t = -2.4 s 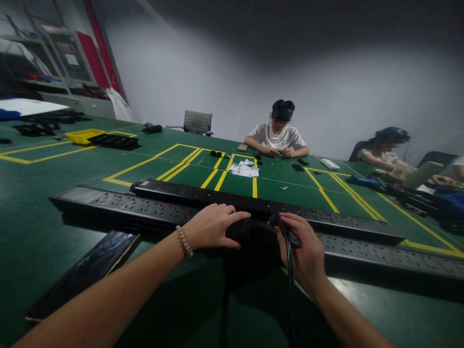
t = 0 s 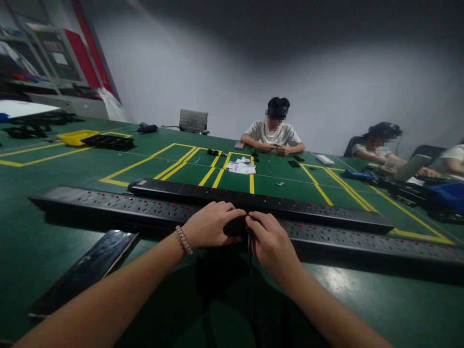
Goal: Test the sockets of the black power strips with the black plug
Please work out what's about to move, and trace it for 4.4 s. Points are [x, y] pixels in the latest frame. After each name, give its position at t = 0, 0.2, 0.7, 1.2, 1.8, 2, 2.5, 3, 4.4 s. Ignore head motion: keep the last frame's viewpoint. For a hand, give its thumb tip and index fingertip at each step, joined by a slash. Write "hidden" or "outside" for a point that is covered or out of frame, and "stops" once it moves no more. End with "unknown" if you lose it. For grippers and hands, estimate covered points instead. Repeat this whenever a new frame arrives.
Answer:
black plug with cable: [249, 222] [249, 223] [248, 222] [262, 207] [269, 216] [267, 215] [258, 218] [254, 218] [250, 223]
long black power strip: [252, 225] [251, 226] [251, 225] [250, 225] [249, 226] [238, 224] stops
left hand: [239, 238]/[245, 215] [239, 237]/[244, 217] [239, 237]/[241, 219] [240, 238]/[245, 218] [237, 238]/[245, 212] [225, 236]/[235, 208] [233, 236]/[243, 206] [232, 236]/[243, 205] [233, 238]/[245, 218]
right hand: [256, 228]/[242, 219] [256, 229]/[242, 219] [251, 227]/[243, 226] [265, 222]/[259, 216] [273, 221]/[275, 212] [271, 223]/[272, 213] [261, 226]/[257, 215] [259, 226]/[253, 216] [255, 229]/[244, 218]

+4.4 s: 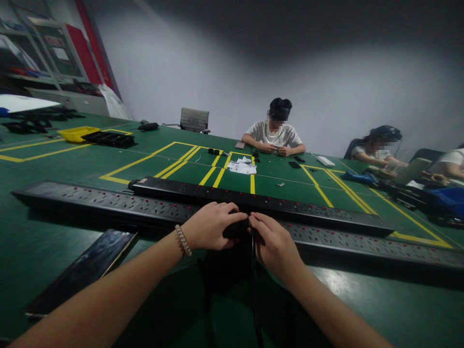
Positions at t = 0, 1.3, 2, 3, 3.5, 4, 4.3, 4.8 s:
black plug with cable: [252, 223] [267, 211] [273, 218] [259, 218] [258, 220] stops
left hand: [234, 238]/[247, 219] [238, 239]/[247, 219] [230, 238]/[243, 210] [237, 239]/[248, 206] [238, 239]/[248, 207] [237, 239]/[253, 209] [238, 239]/[256, 210] [239, 239]/[257, 206]
right hand: [256, 230]/[245, 219] [267, 220]/[268, 214] [274, 226]/[279, 216] [262, 226]/[260, 221] [261, 227]/[256, 224] [261, 230]/[252, 229] stops

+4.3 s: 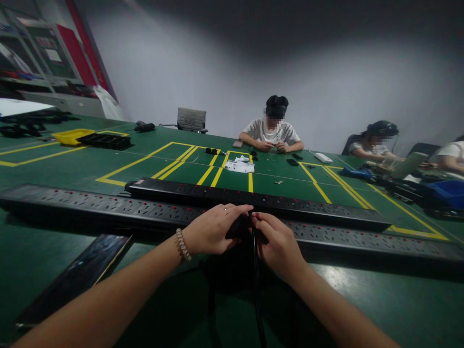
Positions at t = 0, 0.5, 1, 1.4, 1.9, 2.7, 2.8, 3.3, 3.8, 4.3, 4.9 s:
black plug with cable: [253, 220] [253, 219] [258, 211] [266, 211] [276, 211] [255, 214] [255, 214] [252, 217] stops
left hand: [235, 237]/[253, 208] [236, 237]/[254, 204] [238, 238]/[253, 205] [246, 243]/[253, 210] [235, 234]/[238, 200] [240, 232]/[244, 203] [240, 233]/[244, 203] [242, 233]/[245, 204] [241, 232]/[248, 206] [239, 237]/[252, 209] [239, 236]/[251, 205]
right hand: [257, 229]/[249, 227] [256, 228]/[249, 226] [261, 223]/[255, 219] [269, 220]/[271, 214] [277, 218]/[279, 212] [259, 219]/[255, 212] [258, 219]/[254, 212] [257, 221]/[248, 214] [257, 224]/[246, 216] stops

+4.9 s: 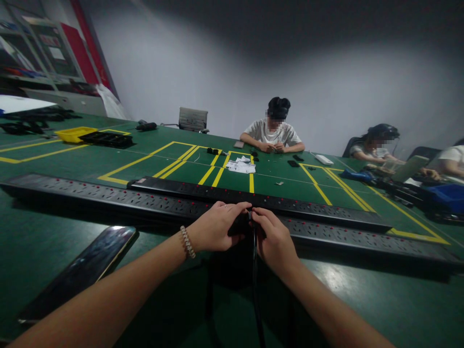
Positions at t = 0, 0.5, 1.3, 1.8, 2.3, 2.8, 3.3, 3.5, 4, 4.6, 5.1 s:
black plug with cable: [252, 217] [270, 207] [266, 215] [260, 215] [258, 217] [256, 219] [256, 219] [256, 220] [257, 219] [272, 209] [277, 211]
long black power strip: [231, 217] [231, 217] [224, 217] [223, 216] [223, 216] [222, 217] [223, 218] [223, 218] [223, 218] stops
left hand: [240, 236]/[253, 205] [242, 235]/[251, 210] [237, 235]/[242, 201] [240, 235]/[247, 205] [239, 235]/[248, 205] [239, 234]/[249, 206] [239, 239]/[254, 210] [240, 240]/[254, 210] [240, 240]/[256, 211] [245, 238]/[255, 214] [243, 239]/[246, 206]
right hand: [258, 225]/[248, 217] [272, 216]/[273, 210] [267, 223]/[265, 215] [266, 224]/[258, 214] [263, 223]/[254, 216] [261, 225]/[252, 223] [261, 226]/[252, 224] [263, 228]/[252, 223] [261, 227]/[252, 221] [275, 220]/[272, 213] [278, 218]/[280, 214]

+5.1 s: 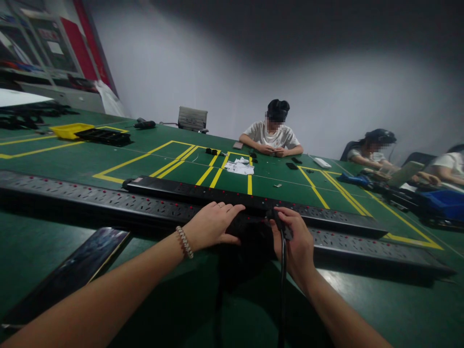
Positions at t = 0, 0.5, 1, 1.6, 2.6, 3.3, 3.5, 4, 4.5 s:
black plug with cable: [274, 215] [264, 219] [259, 218] [257, 220] [256, 222] [272, 210] [269, 212] [273, 214] [261, 218]
long black power strip: [216, 218] [210, 219] [210, 218] [209, 219] [210, 220] [210, 218] [210, 217] [200, 217] [199, 217]
left hand: [239, 241]/[242, 208] [239, 238]/[245, 209] [238, 238]/[247, 212] [239, 238]/[249, 213] [239, 243]/[256, 213] [244, 242]/[255, 215] [247, 239]/[252, 209] [232, 240]/[239, 205] [239, 240]/[249, 211]
right hand: [275, 221]/[277, 218] [264, 225]/[262, 218] [262, 224]/[258, 219] [261, 226]/[254, 222] [261, 231]/[252, 226] [275, 223]/[273, 215] [272, 223]/[272, 217] [274, 221]/[278, 216] [263, 224]/[261, 218]

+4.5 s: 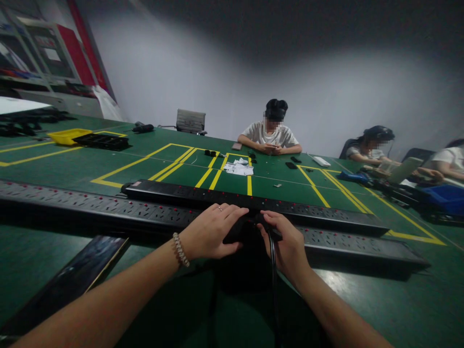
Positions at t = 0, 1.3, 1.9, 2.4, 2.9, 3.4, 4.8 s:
long black power strip: [199, 220] [197, 220] [197, 220] [198, 220] [198, 220] [198, 220] [185, 216]
left hand: [240, 243]/[249, 213] [240, 242]/[251, 214] [237, 246]/[254, 217] [238, 245]/[254, 215] [241, 246]/[254, 214] [249, 245]/[249, 211] [241, 239]/[248, 212]
right hand: [264, 225]/[261, 220] [260, 229]/[249, 227] [258, 233]/[249, 230] [259, 234]/[248, 225] [266, 229]/[258, 218] [264, 230]/[259, 219] [258, 224]/[253, 220]

